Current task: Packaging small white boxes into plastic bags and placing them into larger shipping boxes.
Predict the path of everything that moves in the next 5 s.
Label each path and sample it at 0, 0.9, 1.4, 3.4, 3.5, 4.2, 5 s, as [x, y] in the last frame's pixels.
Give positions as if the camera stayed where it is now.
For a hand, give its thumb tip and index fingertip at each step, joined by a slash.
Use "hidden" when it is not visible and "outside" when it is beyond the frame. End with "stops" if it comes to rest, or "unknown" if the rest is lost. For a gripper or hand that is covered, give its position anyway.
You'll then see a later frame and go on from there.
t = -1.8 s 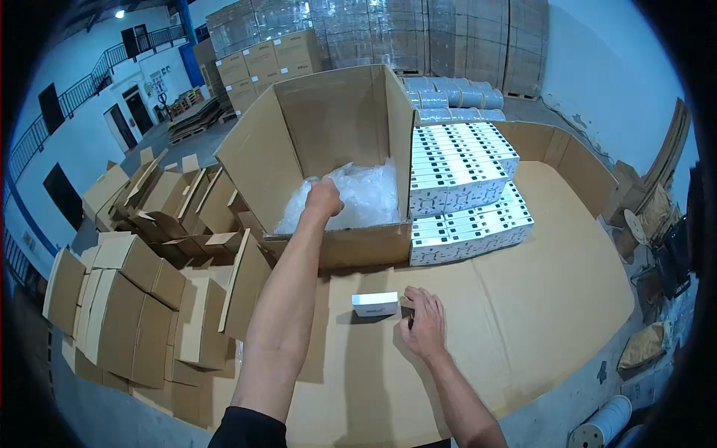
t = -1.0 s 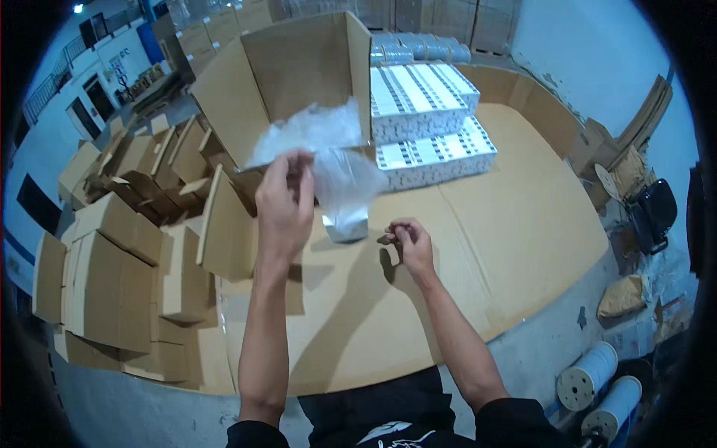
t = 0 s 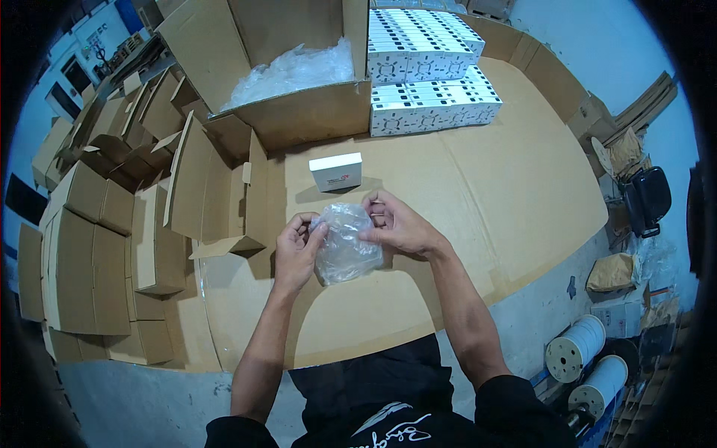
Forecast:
clear plastic bag: [345, 243] [339, 235] [332, 237] [334, 224] [334, 225] [342, 227] [343, 219]
left hand: [326, 228]/[322, 218] [312, 219]/[302, 208] [296, 213]/[291, 208] [345, 238]/[336, 221] [345, 238]/[337, 221] [354, 247]/[337, 221] [351, 255]/[335, 220]
right hand: [357, 228]/[364, 225] [366, 201]/[360, 194] [359, 265]/[343, 230] [361, 207]/[363, 191] [357, 209]/[358, 196] [350, 219]/[339, 199] [365, 173]/[347, 144]

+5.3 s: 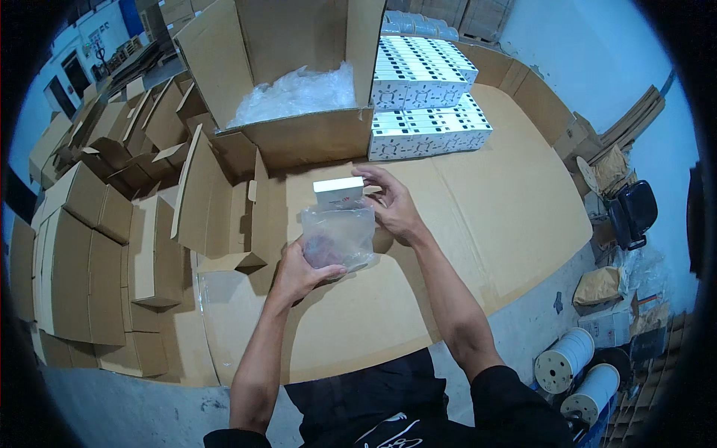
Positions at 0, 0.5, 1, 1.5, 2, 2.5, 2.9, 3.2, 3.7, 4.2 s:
small white box with red logo: [338, 193] [357, 171] [351, 175] [350, 203] [342, 222] [334, 237] [330, 235] [330, 236] [332, 216] [332, 225]
clear plastic bag: [338, 237] [337, 236] [336, 238] [338, 244] [341, 248] [335, 246] [331, 239] [331, 230] [327, 211] [331, 223]
left hand: [345, 269]/[331, 240] [344, 271]/[328, 238] [343, 271]/[327, 235] [344, 271]/[328, 235] [329, 241]/[327, 231] [318, 233]/[311, 223] [303, 223]/[302, 215] [300, 217]/[301, 210] [294, 208]/[300, 197] [323, 218]/[322, 211]
right hand: [364, 197]/[361, 168] [375, 185]/[384, 166] [382, 184]/[388, 179] [379, 193]/[383, 188] [365, 207]/[369, 201] [361, 216]/[363, 221] [350, 209]/[343, 216] [355, 203]/[345, 207] [349, 219]/[347, 190] [355, 214]/[346, 208]

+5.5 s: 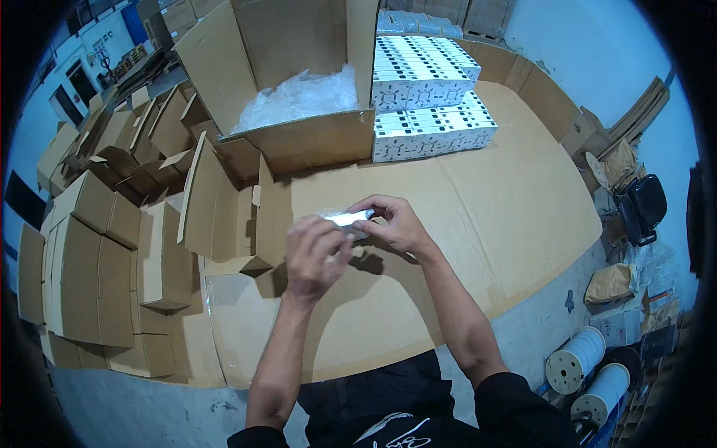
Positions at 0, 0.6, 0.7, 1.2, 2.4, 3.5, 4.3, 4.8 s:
small white box with red logo: [348, 223] [345, 226] [338, 227] [302, 149] [249, 168] [244, 170] stops
clear plastic bag: [345, 222] [344, 226] [337, 227] [298, 150] [248, 168] [243, 170] stops
small white box with red logo: hidden hidden hidden hidden hidden [475, 77] [470, 94] [439, 146]
left hand: [342, 235]/[336, 232] [342, 228]/[334, 212] [342, 228]/[329, 209] [333, 274]/[323, 252] [333, 270]/[326, 250] [317, 272]/[315, 254] [316, 261]/[317, 245] [331, 215]/[329, 201]
right hand: [358, 225]/[352, 213] [365, 221]/[359, 208] [361, 221]/[354, 209] [337, 152]/[333, 138] [259, 160]/[260, 158] [482, 97]/[479, 88] [479, 94]/[476, 82] [448, 154]/[451, 139]

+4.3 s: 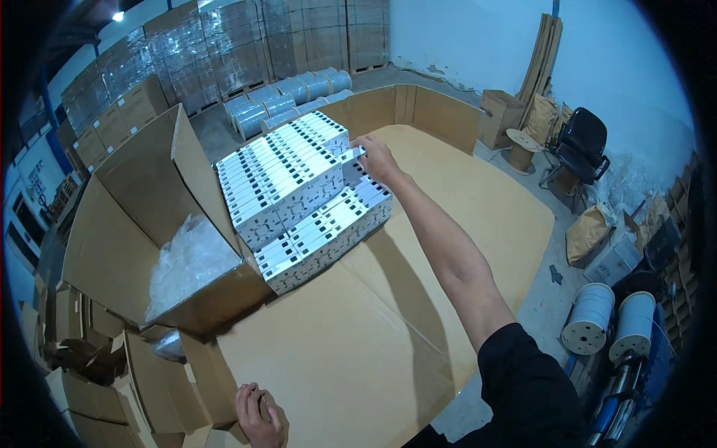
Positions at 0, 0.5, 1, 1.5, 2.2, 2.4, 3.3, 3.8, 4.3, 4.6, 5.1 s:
small white box with red logo: [353, 165] [328, 258] [257, 345] [262, 340] [260, 346] [256, 350] stops
clear plastic bag: hidden hidden hidden hidden hidden hidden [196, 222] [152, 202] [201, 303] [290, 378] [303, 390]
left hand: [268, 403]/[261, 390] [261, 360]/[254, 347] [247, 350]/[247, 337] [258, 353]/[240, 336] [256, 355]/[235, 339] [238, 369]/[222, 355] [196, 224]/[189, 227] [142, 204]/[141, 204] [180, 314]/[176, 310] [281, 379]/[273, 372] [279, 387]/[277, 381]
right hand: [363, 158]/[354, 147] [343, 259]/[340, 241] [280, 349]/[273, 336] [288, 338]/[285, 320] [291, 343]/[283, 319] [303, 343]/[296, 316] [307, 354]/[306, 327] [306, 352]/[305, 328] [314, 338]/[315, 322] [302, 378]/[299, 362] [313, 359]/[310, 354]

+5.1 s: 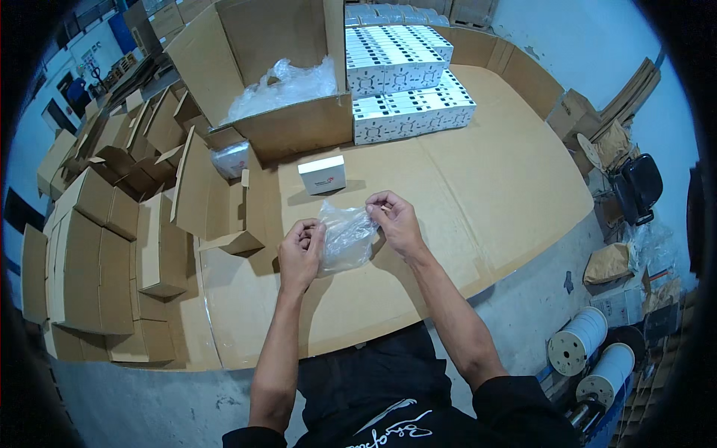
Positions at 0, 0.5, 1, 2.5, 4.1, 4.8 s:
clear plastic bag: [343, 237] [336, 235] [326, 232] [339, 234] [340, 228] [324, 222]
left hand: [322, 227]/[321, 224] [307, 208]/[317, 212] [288, 207]/[301, 215] [320, 218]/[326, 230] [351, 241]/[319, 211] [339, 235]/[307, 211]
right hand: [367, 207]/[365, 203] [357, 214]/[361, 196] [348, 237]/[353, 244] [349, 220]/[353, 207] [330, 171]/[326, 179] [328, 215]/[318, 192]

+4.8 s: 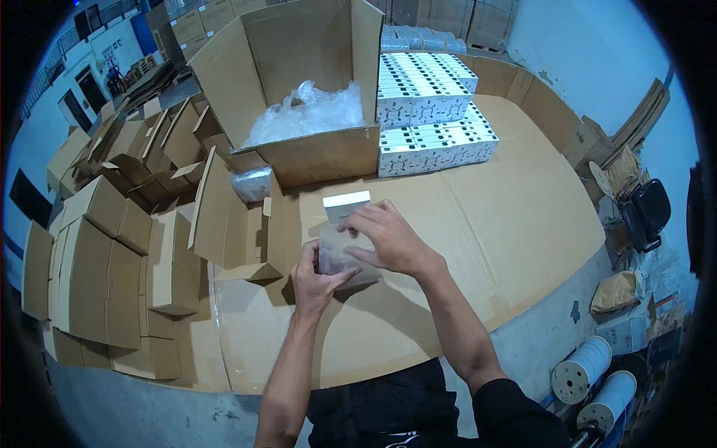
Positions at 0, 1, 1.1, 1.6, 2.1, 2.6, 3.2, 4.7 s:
small white box with red logo: [345, 205] [345, 205] [345, 205] [345, 205] [345, 205] [345, 205] [375, 166] [349, 221]
clear plastic bag: [347, 256] [348, 254] [343, 254] [346, 243] [344, 245] [340, 238] [335, 238] [348, 258]
left hand: [360, 269]/[329, 243] [360, 272]/[349, 246] [357, 273]/[346, 248] [355, 265]/[341, 246] [355, 264]/[341, 245] [352, 268]/[339, 252] [344, 265]/[329, 251] [337, 250]/[337, 241]
right hand: [352, 250]/[344, 227] [350, 254]/[343, 246] [346, 251]/[341, 240] [352, 258]/[338, 232] [348, 248]/[336, 224] [377, 203]/[366, 179] [385, 183]/[399, 170] [364, 211]/[370, 199]

